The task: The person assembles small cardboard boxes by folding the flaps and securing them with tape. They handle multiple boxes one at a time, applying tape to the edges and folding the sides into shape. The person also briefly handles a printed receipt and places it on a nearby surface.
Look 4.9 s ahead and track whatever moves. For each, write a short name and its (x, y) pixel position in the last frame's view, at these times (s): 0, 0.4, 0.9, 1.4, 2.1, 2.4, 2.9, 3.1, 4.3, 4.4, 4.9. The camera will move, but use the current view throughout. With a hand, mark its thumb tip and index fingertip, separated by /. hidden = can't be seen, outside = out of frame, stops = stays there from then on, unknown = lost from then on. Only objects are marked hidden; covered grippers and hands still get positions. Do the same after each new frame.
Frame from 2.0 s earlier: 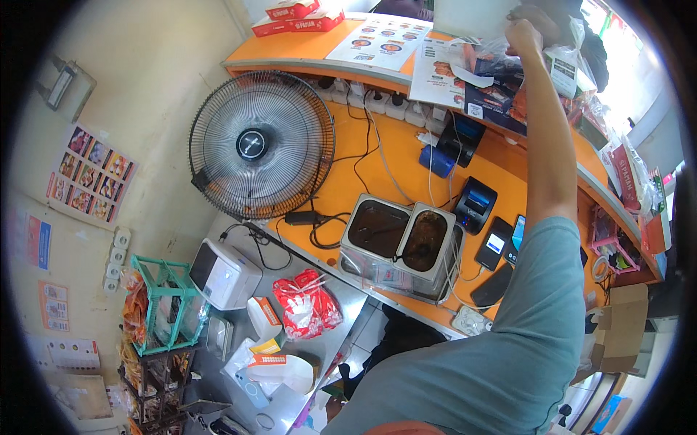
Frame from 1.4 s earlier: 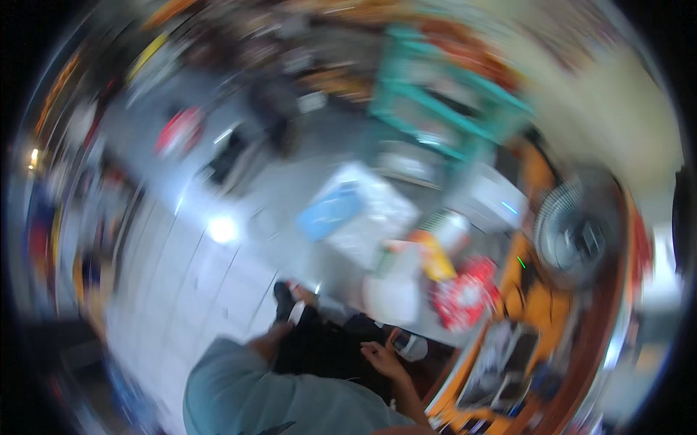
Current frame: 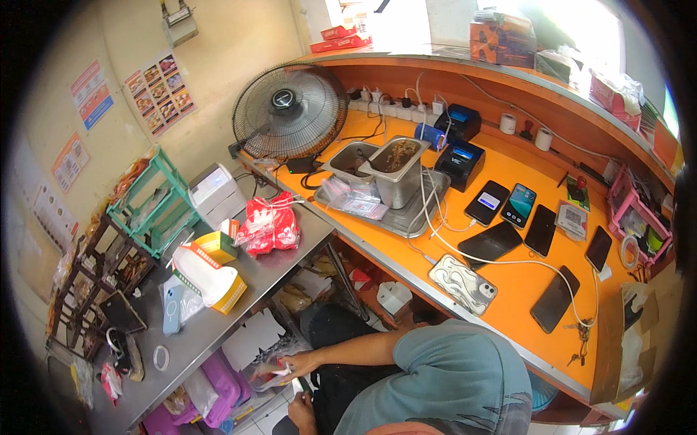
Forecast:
yellow, orange and white cardboard food box: (279, 380) (305, 383) (276, 385) (264, 375) (258, 381) (269, 383) (267, 385) (264, 384) (288, 384) (290, 383) (262, 373)
left hand: (307, 396)/(303, 399) (322, 384)/(316, 386) (254, 398)/(259, 395) (291, 369)/(275, 371) (277, 367)/(269, 368) (283, 369)/(275, 368) (279, 371)/(273, 370) (279, 370)/(277, 368) (273, 379)/(274, 381) (276, 376)/(277, 377) (268, 381)/(270, 379)
right hand: (284, 384)/(278, 366) (305, 368)/(301, 367) (280, 365)/(266, 361) (287, 372)/(275, 364) (280, 360)/(280, 358) (282, 359)/(283, 360) (281, 366)/(282, 368) (284, 366)/(282, 363) (279, 369)/(272, 368) (283, 364)/(279, 362) (274, 366)/(270, 362)

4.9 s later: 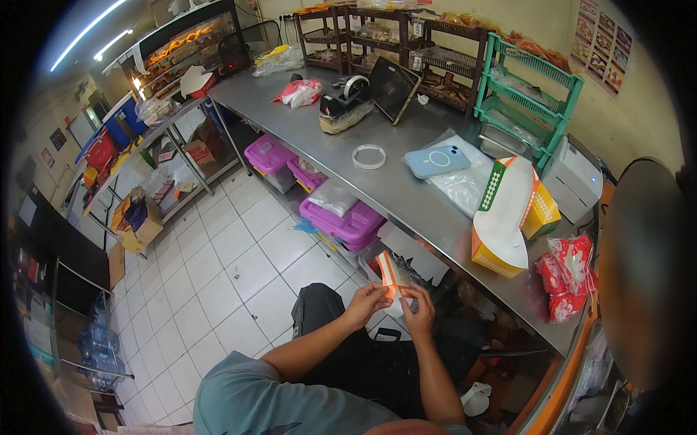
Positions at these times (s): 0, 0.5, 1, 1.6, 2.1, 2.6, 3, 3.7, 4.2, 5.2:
yellow, orange and white cardboard food box: (394, 282) (389, 302) (383, 303) (375, 312) (375, 312) (372, 315) (373, 314) (386, 321) (387, 335) (410, 134)
left hand: (385, 288)/(388, 289) (398, 297)/(397, 296) (404, 296)/(400, 294) (395, 300)/(395, 294) (380, 294)/(379, 292) (396, 301)/(395, 295) (394, 302)/(393, 298) (372, 324)/(384, 312) (379, 304)/(380, 299) (360, 248)/(359, 235)
right hand: (406, 297)/(410, 292) (414, 297)/(417, 298) (409, 300)/(413, 298) (405, 305)/(404, 302) (391, 301)/(391, 297) (405, 304)/(402, 302) (402, 306)/(400, 305) (401, 306)/(400, 304) (410, 306)/(403, 316) (428, 318)/(435, 316)

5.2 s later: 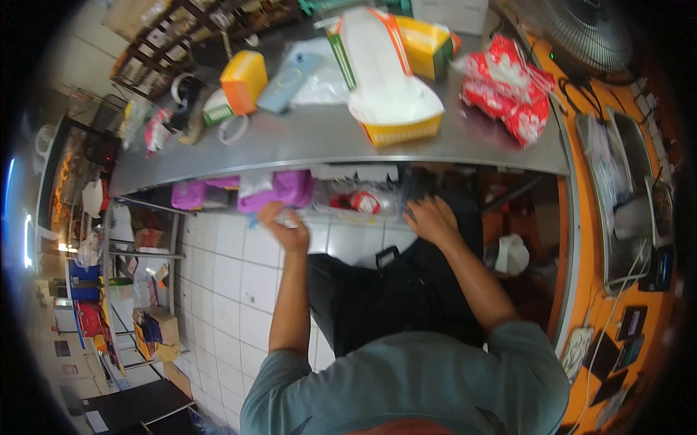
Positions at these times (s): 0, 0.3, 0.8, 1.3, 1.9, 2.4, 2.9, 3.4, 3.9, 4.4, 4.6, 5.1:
yellow, orange and white cardboard food box: hidden hidden hidden hidden (356, 203) (369, 223) (345, 213) (355, 192) (379, 239) (344, 237) (358, 239) (344, 222)
left hand: (294, 205)/(282, 197) (372, 205)/(373, 192) (370, 179)/(370, 168) (361, 179)/(358, 165) (338, 234)/(330, 230) (357, 270)/(351, 251) (394, 246)/(380, 233) (377, 242)/(382, 245) (386, 253)/(393, 251) (381, 248)/(388, 248) (378, 265)/(383, 263) (367, 249)/(371, 248)
right hand: (409, 214)/(415, 208) (411, 215)/(418, 209) (407, 211)/(413, 208) (400, 209)/(405, 207) (399, 196)/(386, 220) (390, 219)/(386, 218) (386, 225)/(385, 230) (379, 231)/(380, 230) (386, 248)/(384, 242) (388, 239)/(386, 236) (383, 260)/(383, 256) (369, 244)/(366, 241)

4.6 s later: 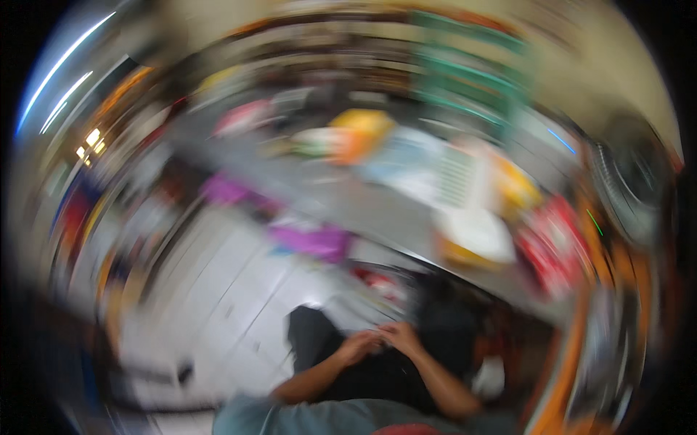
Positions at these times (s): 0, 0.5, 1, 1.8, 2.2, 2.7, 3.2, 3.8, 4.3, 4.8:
yellow, orange and white cardboard food box: (357, 308) (350, 290) (345, 296) (352, 309) (342, 299) (351, 314) (386, 293) (393, 272) (392, 301) (352, 302)
left hand: (370, 336)/(375, 335) (365, 319)/(368, 319) (365, 322)/(368, 323) (374, 323)/(380, 319) (374, 320)/(379, 318) (376, 324)/(383, 325) (382, 337)/(381, 333) (393, 306)/(387, 299) (393, 307)/(400, 307) (369, 306)/(372, 298)
right hand: (377, 332)/(377, 329) (368, 316)/(365, 312) (364, 316)/(364, 313) (382, 316)/(384, 317) (380, 315)/(382, 317) (384, 324)/(390, 319) (395, 297)/(398, 291) (404, 291)/(406, 291) (397, 299)/(398, 295) (384, 308)/(386, 303)

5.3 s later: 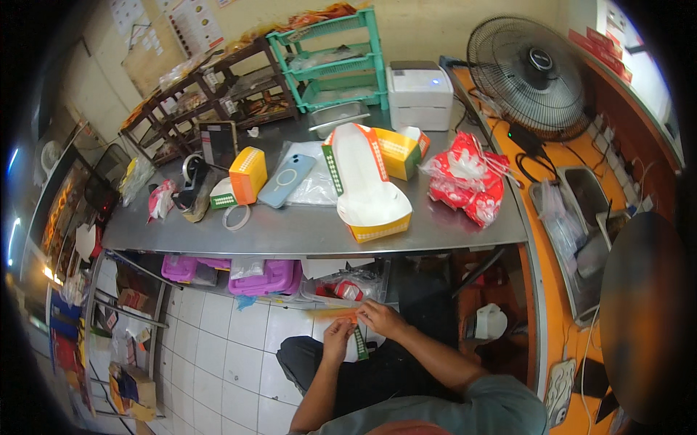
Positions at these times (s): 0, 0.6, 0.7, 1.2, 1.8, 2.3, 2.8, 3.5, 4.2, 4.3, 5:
yellow, orange and white cardboard food box: (344, 328) (335, 328) (332, 335) (336, 336) (335, 331) (334, 342) (336, 343) (357, 347) (343, 338) (341, 345) (340, 351)
left hand: (347, 321)/(350, 317) (360, 329)/(359, 322) (356, 332)/(355, 324) (357, 325)/(357, 321) (360, 328)/(354, 321) (353, 327)/(351, 324) (353, 330)/(352, 327) (348, 322)/(348, 317) (341, 320)/(337, 319) (337, 326)/(332, 322) (348, 335)/(342, 330)
right hand: (359, 317)/(360, 312) (361, 321)/(363, 321) (358, 323)/(360, 324) (362, 317)/(366, 319) (363, 318)/(364, 320) (361, 327)/(360, 326) (362, 328)/(361, 326) (359, 324)/(347, 314) (349, 313)/(353, 311) (347, 317)/(351, 315) (353, 331)/(354, 326)

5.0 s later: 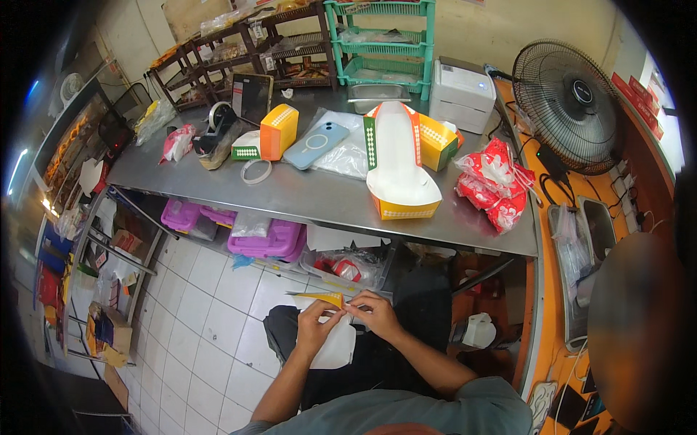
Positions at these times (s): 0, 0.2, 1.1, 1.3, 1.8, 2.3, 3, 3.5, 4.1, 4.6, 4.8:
yellow, orange and white cardboard food box: (331, 327) (298, 324) (307, 331) (303, 321) (313, 306) (312, 313) (341, 289) (314, 323) (293, 344) (299, 321) (302, 320)
left hand: (343, 313)/(338, 306) (327, 311)/(318, 302) (334, 313)/(329, 307) (337, 313)/(331, 306) (346, 312)/(350, 300) (346, 315)/(343, 296) (334, 333)/(335, 328) (356, 358)/(347, 335) (329, 330)/(336, 332) (333, 330)/(336, 329) (335, 331)/(339, 329)
right hand: (348, 310)/(349, 305) (340, 319)/(333, 308) (345, 312)/(346, 308) (346, 309)/(348, 307) (356, 306)/(359, 305) (349, 304)/(350, 301) (381, 283)/(363, 296) (346, 317)/(348, 314) (338, 335)/(330, 327) (339, 324)/(336, 317) (340, 325)/(337, 320)

